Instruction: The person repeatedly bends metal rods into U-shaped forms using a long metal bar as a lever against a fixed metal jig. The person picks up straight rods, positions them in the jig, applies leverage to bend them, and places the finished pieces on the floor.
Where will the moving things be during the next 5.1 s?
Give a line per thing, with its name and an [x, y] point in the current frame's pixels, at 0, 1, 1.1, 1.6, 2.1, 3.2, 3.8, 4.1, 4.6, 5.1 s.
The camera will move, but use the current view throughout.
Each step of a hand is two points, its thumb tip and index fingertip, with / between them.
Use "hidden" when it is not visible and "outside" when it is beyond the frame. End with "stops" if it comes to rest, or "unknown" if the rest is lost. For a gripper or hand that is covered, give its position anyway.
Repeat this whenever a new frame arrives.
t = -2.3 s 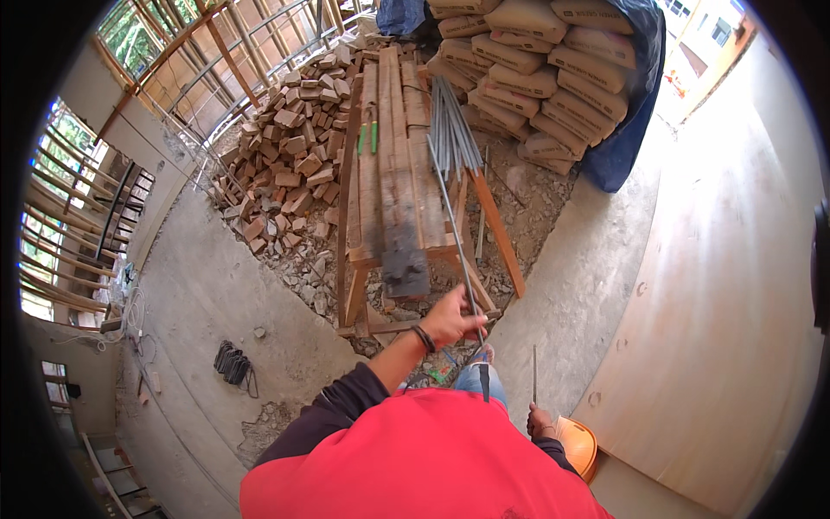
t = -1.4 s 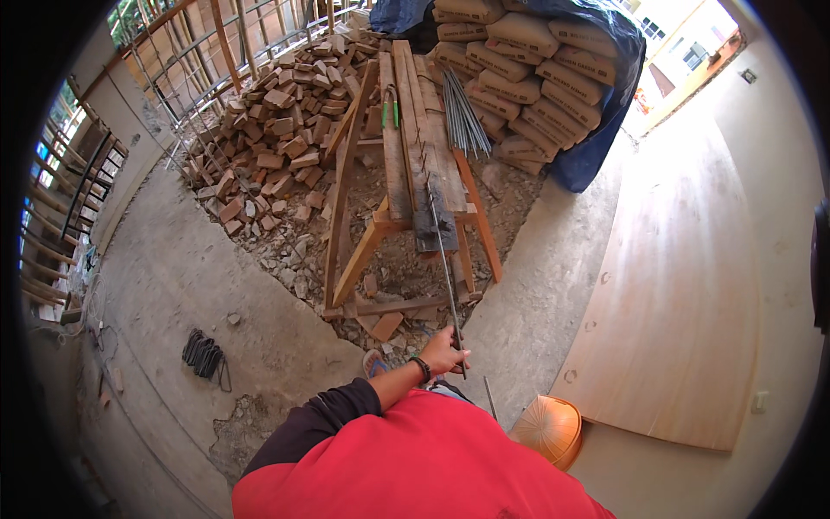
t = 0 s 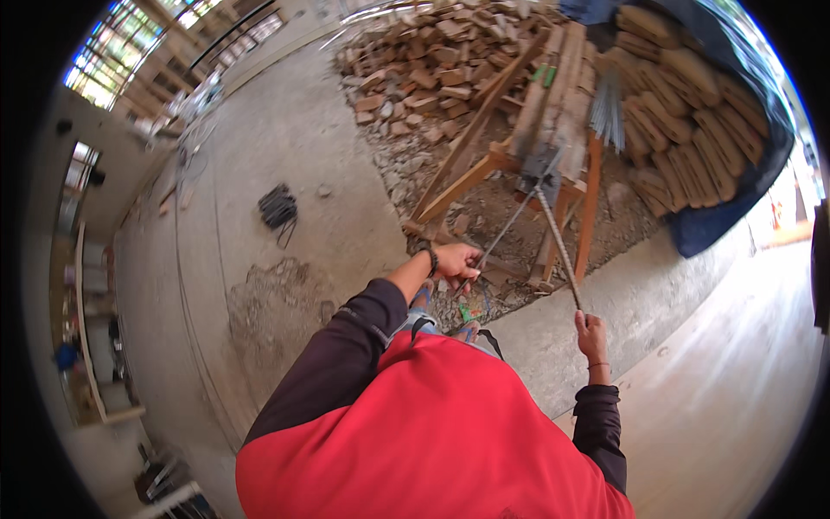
thin steel rod: [515, 217] [519, 213] [521, 219] [527, 220] [519, 213] [518, 207] [517, 208] [515, 212] [506, 189] [510, 197]
long ribbed metal lever bar: [562, 253] [573, 240] [575, 241] [583, 234] [577, 232] [564, 244] [558, 248] [560, 254] [511, 264] [515, 274]
left hand: [475, 276]/[480, 269] [477, 281]/[480, 276] [488, 289]/[491, 284] [507, 291]/[508, 287] [484, 281]/[488, 277] [469, 269]/[472, 268] [471, 268]/[471, 267] [472, 264]/[471, 270] [444, 188]/[439, 194] [439, 191]/[433, 196]
right hand: [577, 312]/[583, 327] [608, 288]/[618, 303] [611, 286]/[620, 301] [620, 274]/[628, 288] [614, 275]/[623, 290] [594, 292]/[598, 308] [580, 300]/[584, 321] [582, 305]/[586, 327] [483, 315]/[473, 341] [495, 323]/[480, 346]

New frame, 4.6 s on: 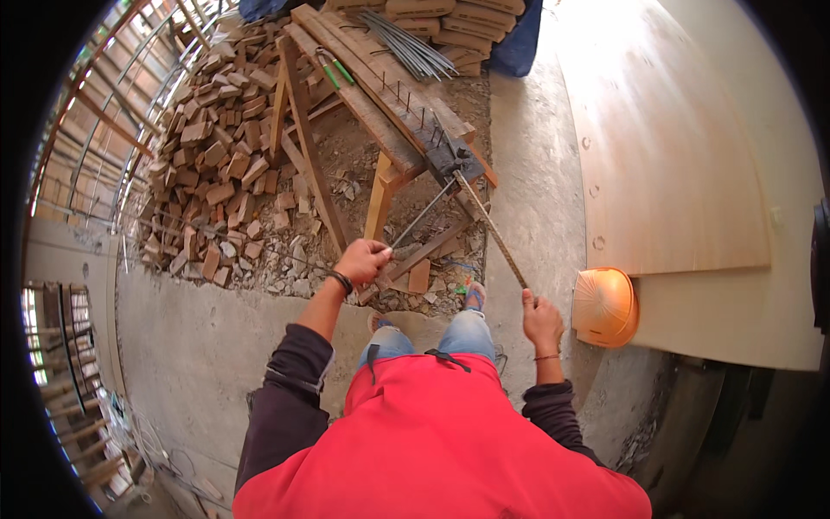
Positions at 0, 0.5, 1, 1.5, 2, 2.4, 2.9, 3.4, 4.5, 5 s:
thin steel rod: [437, 197] [444, 198] [439, 201] [430, 194] [435, 196] [434, 195] [436, 192] [443, 185] [459, 184] [439, 185]
long ribbed metal lever bar: [495, 236] [499, 236] [486, 246] [460, 259] [468, 262] [463, 267] [459, 258] [496, 270] [521, 259] [516, 262]
left hand: [397, 254]/[398, 263] [397, 261]/[397, 269] [389, 264]/[389, 273] [357, 223]/[355, 233] [363, 228]/[359, 238] [362, 225]/[359, 234] [366, 221]/[366, 229] [404, 219]/[403, 223] [477, 223]/[477, 225] [403, 223]/[399, 226]
right hand: [532, 286]/[540, 305] [538, 280]/[542, 300] [526, 295]/[529, 322] [471, 315]/[468, 347] [483, 316]/[480, 345] [467, 317]/[464, 350] [465, 316]/[459, 348] [478, 328]/[463, 349] [527, 316]/[517, 339] [523, 307]/[513, 329]

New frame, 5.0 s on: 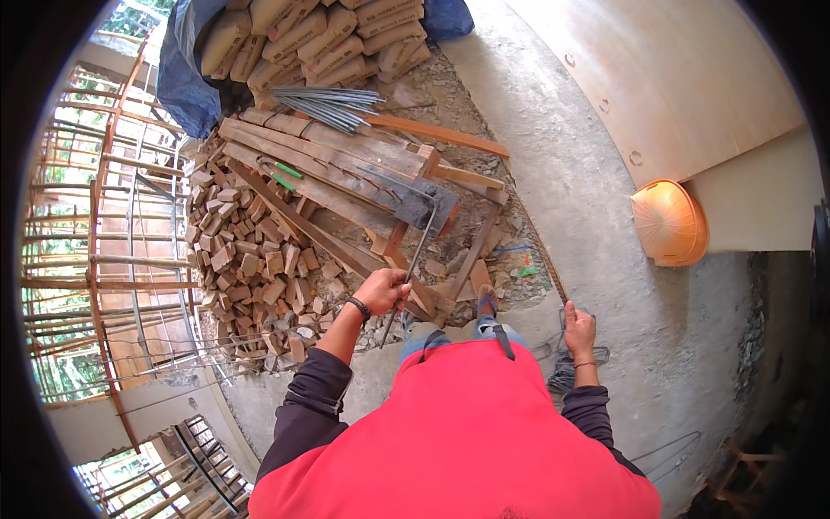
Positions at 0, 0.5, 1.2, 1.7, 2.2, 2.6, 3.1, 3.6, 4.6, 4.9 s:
thin steel rod: [427, 231] [423, 234] [422, 241] [423, 241] [423, 240] [422, 239] [427, 237] [431, 203] [446, 220] [450, 221]
long ribbed metal lever bar: [545, 254] [502, 266] [483, 281] [487, 277] [475, 287] [466, 291] [490, 283] [543, 255] [538, 236] [527, 228]
left hand: [412, 286]/[410, 291] [400, 282]/[393, 289] [406, 278]/[403, 286] [405, 276]/[410, 282] [401, 270]/[408, 281] [397, 265]/[402, 277] [407, 278]/[409, 280] [473, 245]/[474, 244] [478, 240]/[484, 248] [479, 238]/[486, 247]
right hand: [567, 302]/[568, 321] [538, 322]/[543, 338] [513, 338]/[521, 357] [522, 333]/[535, 353] [508, 343]/[515, 375] [491, 350]/[493, 383] [510, 349]/[512, 371] [559, 330]/[556, 355] [572, 293]/[586, 308] [582, 270]/[600, 281]

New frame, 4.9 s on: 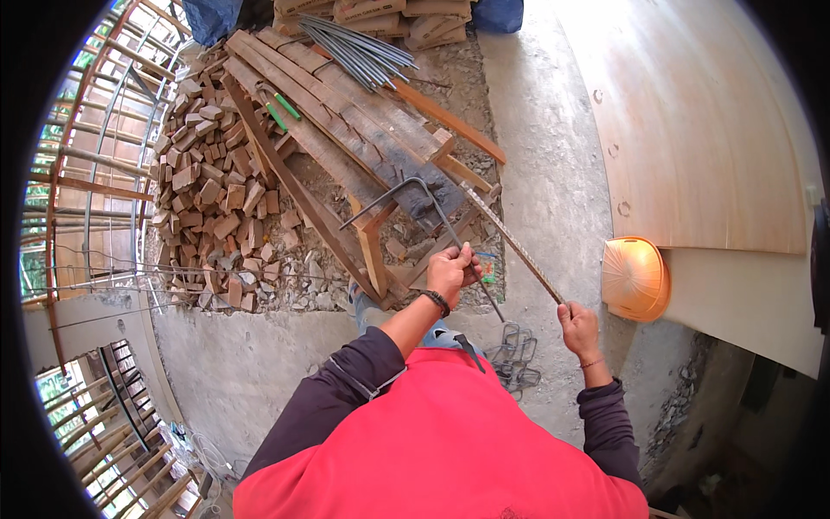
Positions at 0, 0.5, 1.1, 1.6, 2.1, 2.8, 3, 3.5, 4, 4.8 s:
long ribbed metal lever bar: [516, 248] [507, 250] [519, 215] [529, 216] [531, 215] [485, 295] [469, 306] [470, 286] [463, 292] [463, 293]
left hand: [468, 244]/[472, 255] [468, 247]/[472, 259] [470, 250]/[475, 262] [470, 250]/[476, 262] [480, 285]/[487, 305] [394, 278]/[385, 295] [382, 266]/[371, 282] [384, 271]/[377, 286] [379, 266]/[370, 281] [372, 266]/[375, 274]
right hand: [557, 307]/[568, 321] [565, 284]/[582, 297] [574, 206]/[596, 212] [577, 210]/[599, 215] [578, 214]/[596, 216] [508, 341]/[517, 364] [481, 354]/[487, 380] [492, 354]/[501, 374] [479, 364]/[481, 387] [479, 363]/[482, 386]

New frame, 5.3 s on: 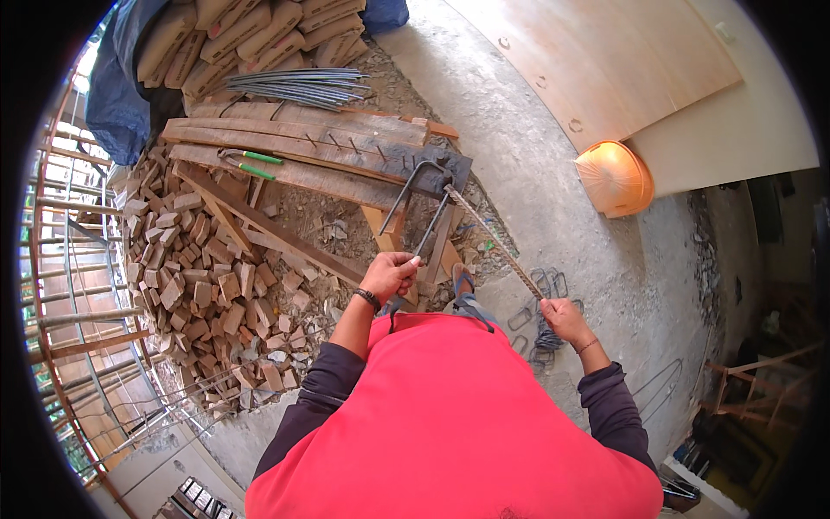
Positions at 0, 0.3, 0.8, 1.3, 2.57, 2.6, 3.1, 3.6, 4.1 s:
thin steel rod: [447, 193] [446, 193] [446, 193] [454, 185] [414, 166] stops
long ribbed metal lever bar: [499, 247] [492, 251] [494, 247] [523, 240] [515, 199] [516, 199] [520, 202] [515, 180] [501, 157]
left hand: [418, 259]/[422, 266] [411, 254]/[412, 263] [379, 234]/[368, 239] [416, 211]/[419, 213] [379, 183]/[390, 195] [378, 182]/[390, 195] [367, 170]/[388, 188] stops
right hand: [540, 302]/[551, 321] [529, 310]/[538, 333] [534, 304]/[545, 322] [535, 315]/[537, 333] [557, 252]/[566, 267] [559, 251]/[568, 266] [580, 227]/[594, 232] [572, 168]/[585, 171] [539, 120]/[561, 121]

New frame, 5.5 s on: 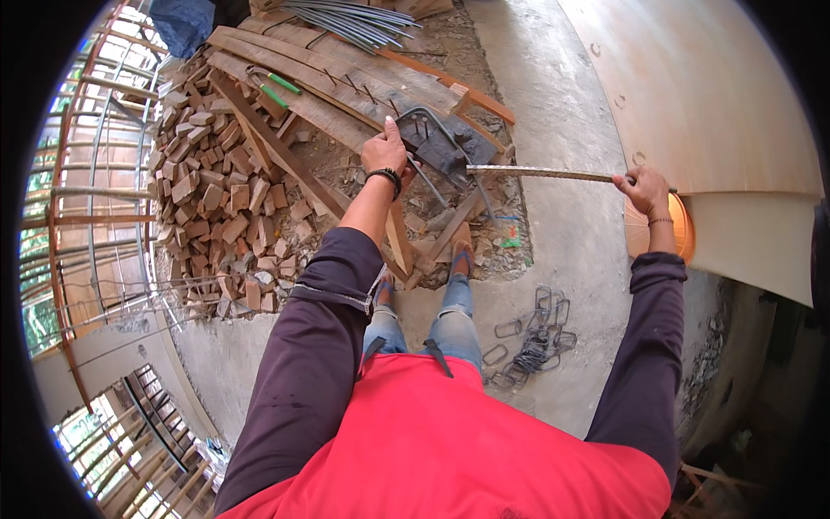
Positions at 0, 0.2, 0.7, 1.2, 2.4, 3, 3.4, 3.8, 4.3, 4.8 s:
long ribbed metal lever bar: [549, 174] [556, 197] [547, 233] [542, 240] [533, 248] [533, 248] [487, 258] [490, 253] [493, 268] [481, 266]
right hand: [611, 177]/[632, 186] [607, 219]/[627, 236] [578, 273]/[592, 297] [570, 283]/[585, 307] [558, 289]/[569, 312] [552, 290]/[560, 319] [500, 329]/[501, 349] [512, 333]/[513, 356] [512, 337]/[512, 362] [493, 344]/[489, 369]

